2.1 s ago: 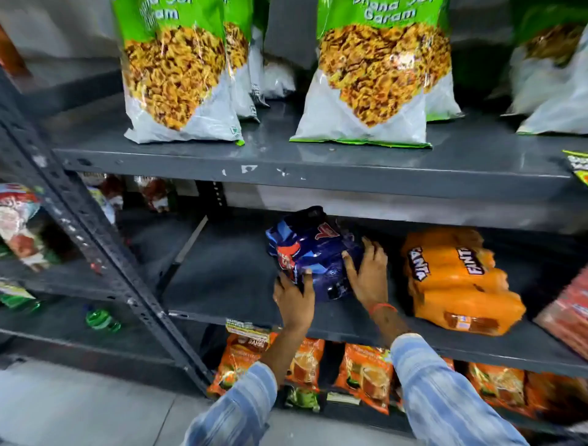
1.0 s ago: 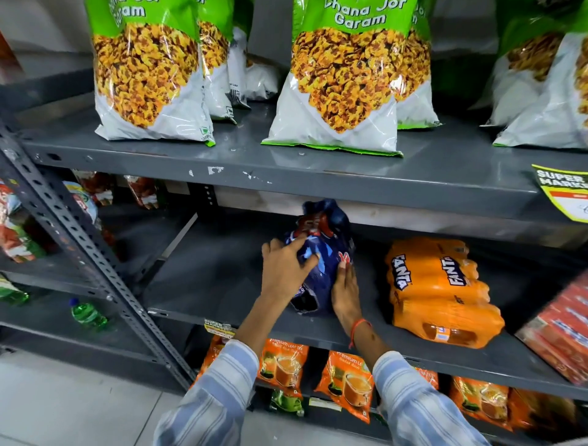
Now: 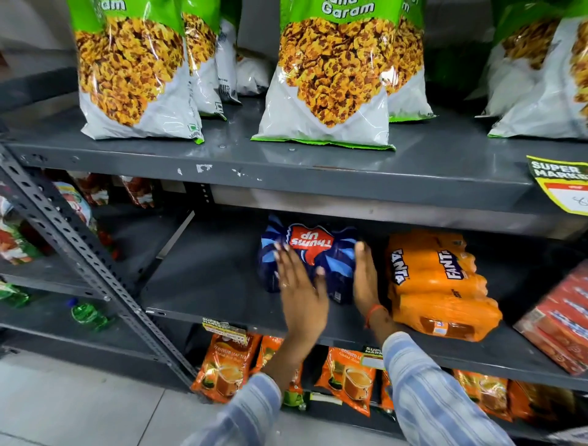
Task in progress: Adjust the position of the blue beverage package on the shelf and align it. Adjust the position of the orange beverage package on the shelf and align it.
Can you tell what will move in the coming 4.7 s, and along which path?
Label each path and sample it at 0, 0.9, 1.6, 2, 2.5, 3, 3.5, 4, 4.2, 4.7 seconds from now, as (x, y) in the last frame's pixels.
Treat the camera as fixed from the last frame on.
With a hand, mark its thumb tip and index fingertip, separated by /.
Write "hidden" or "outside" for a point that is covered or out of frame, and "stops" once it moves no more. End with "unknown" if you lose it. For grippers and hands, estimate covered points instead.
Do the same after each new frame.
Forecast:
blue Thums Up bottle pack: (311, 258) (301, 255) (296, 261) (294, 274) (293, 272) (298, 273) stops
orange Fanta bottle pack: (440, 285) (440, 285) (440, 285) (440, 285) (440, 285) (440, 285) (443, 281) (476, 283) (475, 286) (455, 285)
left hand: (323, 266)/(290, 246) (265, 231)/(268, 228) (263, 262)/(254, 250) (260, 273)/(249, 259) (262, 266)/(248, 255) (433, 297)/(390, 266) (444, 283)/(408, 286) (494, 305)/(477, 275) (480, 305)/(463, 272) (489, 314)/(443, 281)
right hand: (354, 244)/(350, 242) (299, 282)/(282, 280) (336, 251)/(342, 250) (340, 266)/(345, 266) (332, 268)/(340, 265) (449, 275)/(455, 259) (484, 290)/(474, 296) (526, 282)/(516, 288) (530, 253)/(515, 256) (534, 275)/(505, 290)

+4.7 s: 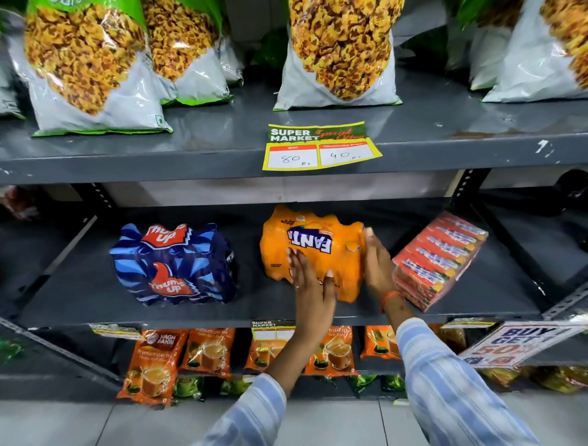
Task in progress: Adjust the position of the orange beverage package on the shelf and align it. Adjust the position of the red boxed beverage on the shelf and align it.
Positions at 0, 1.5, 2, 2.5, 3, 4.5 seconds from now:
orange Fanta bottle pack: (314, 252) (313, 262) (308, 262) (302, 261) stops
red juice carton multipack: (438, 259) (438, 259) (438, 259) (438, 259) (420, 258) (419, 247)
left hand: (333, 273)/(299, 249) (279, 272)/(262, 252) (276, 272)/(257, 252) (348, 258)/(301, 226) (429, 271)/(392, 281) (480, 301)/(467, 300)
right hand: (369, 232)/(355, 249) (356, 256)/(361, 261) (353, 253)/(358, 259) (386, 238)/(395, 225) (448, 256)/(478, 244) (452, 248)/(441, 223)

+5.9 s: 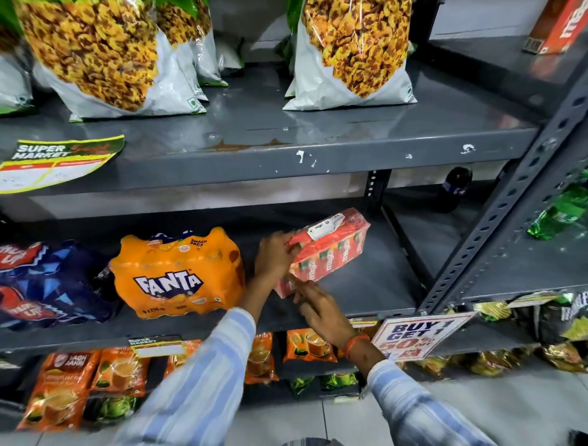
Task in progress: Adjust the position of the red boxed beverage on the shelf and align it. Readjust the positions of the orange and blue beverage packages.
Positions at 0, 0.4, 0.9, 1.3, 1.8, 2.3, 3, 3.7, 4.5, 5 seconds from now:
red juice carton multipack: (323, 250) (321, 251) (311, 270) (308, 270) (315, 270) (326, 267) (358, 267) stops
left hand: (296, 250)/(288, 236) (285, 278)/(274, 269) (258, 289)/(256, 277) (257, 289)/(252, 280) (263, 287)/(260, 283) (272, 285)/(269, 278) (155, 283)/(111, 264) (139, 287)/(110, 266) outside outside
right hand: (307, 296)/(295, 278) (355, 232)/(360, 234) (350, 260)/(362, 263) (348, 259)/(359, 265) (363, 257)/(368, 255) (371, 255)/(379, 252) (206, 265)/(238, 243) (195, 261)/(230, 245) (42, 278)/(94, 264) (25, 282)/(82, 267)

